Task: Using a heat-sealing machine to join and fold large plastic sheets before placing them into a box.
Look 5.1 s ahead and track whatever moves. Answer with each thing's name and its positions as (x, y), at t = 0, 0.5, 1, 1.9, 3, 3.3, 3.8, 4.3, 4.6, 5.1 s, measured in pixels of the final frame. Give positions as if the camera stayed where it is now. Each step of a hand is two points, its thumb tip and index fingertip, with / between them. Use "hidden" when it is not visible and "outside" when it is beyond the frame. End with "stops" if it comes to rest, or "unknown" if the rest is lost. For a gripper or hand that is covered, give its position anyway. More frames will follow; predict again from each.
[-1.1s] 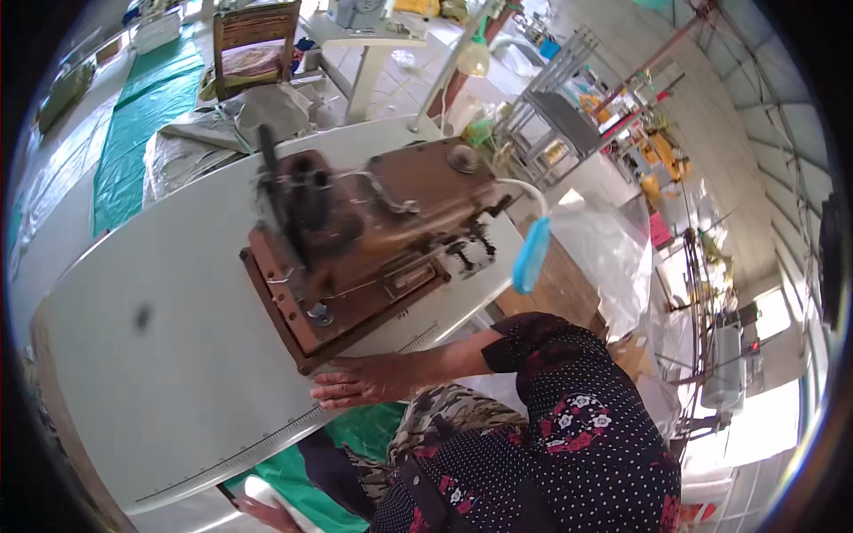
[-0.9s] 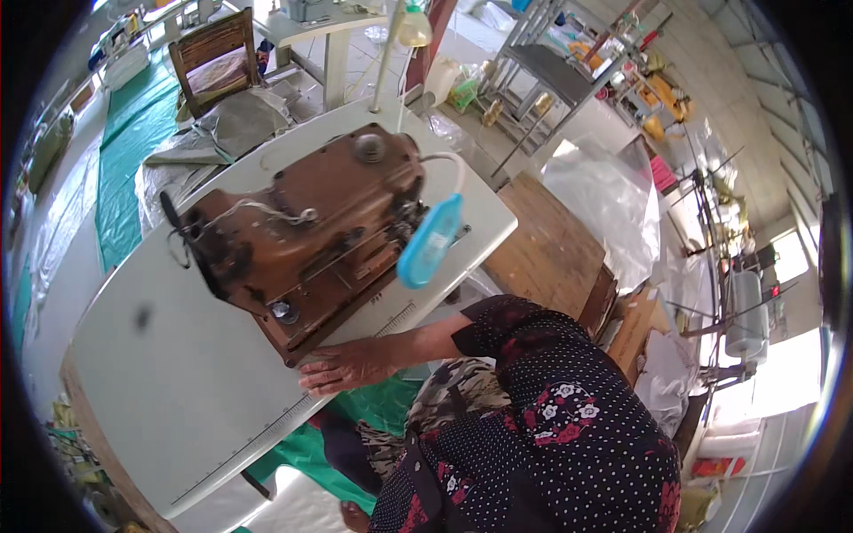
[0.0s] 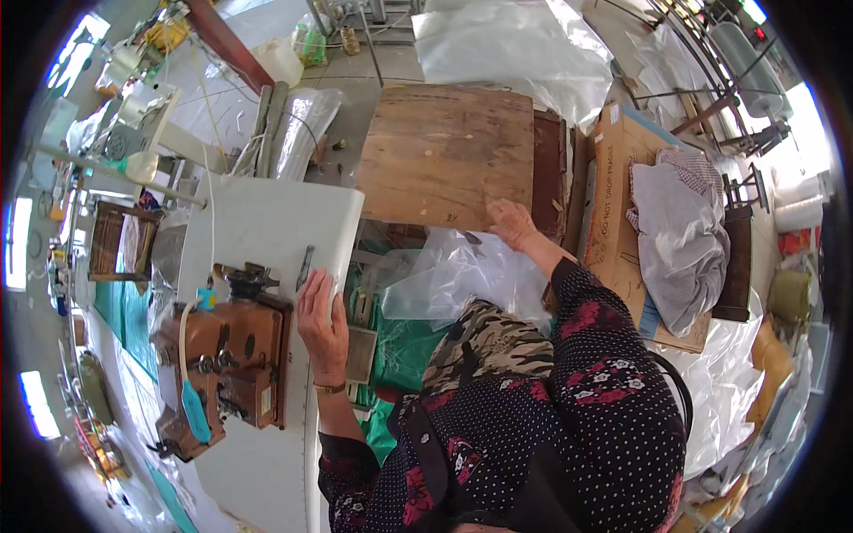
large translucent plastic sheet: (517, 53) (517, 53) (517, 53) (517, 53) (517, 53) (514, 61) (513, 92) (499, 123) (488, 153) (485, 162)
left hand: (338, 298)/(331, 278) (411, 206)/(406, 189) (452, 163)/(424, 151) (448, 153)/(426, 146) (450, 156)/(427, 147) (449, 155)/(427, 146) (435, 177)/(416, 169) (424, 238)/(413, 230) (453, 255)/(448, 247) (486, 238)/(487, 234)
right hand: (491, 232)/(485, 210) (489, 186)/(497, 162) (484, 187)/(495, 164) (489, 180)/(494, 163) (527, 92)/(526, 96) (532, 77)/(531, 79) (465, 129)/(460, 132) (448, 179)/(443, 195) (453, 191)/(442, 208) (547, 222)/(538, 221)

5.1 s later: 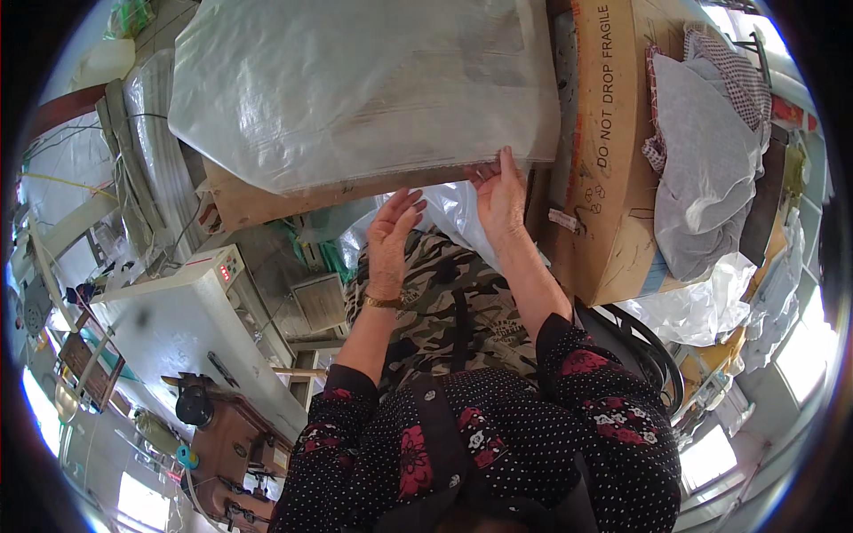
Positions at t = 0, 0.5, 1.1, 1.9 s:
large translucent plastic sheet: (367, 87) (362, 132) (355, 159) (344, 174)
left hand: (410, 209)/(411, 190) (393, 198)/(402, 200) (408, 226)/(405, 230) (420, 227)/(412, 222)
right hand: (504, 147)/(489, 145) (507, 195)/(486, 188) (471, 203)/(465, 196) (429, 226)/(436, 221)

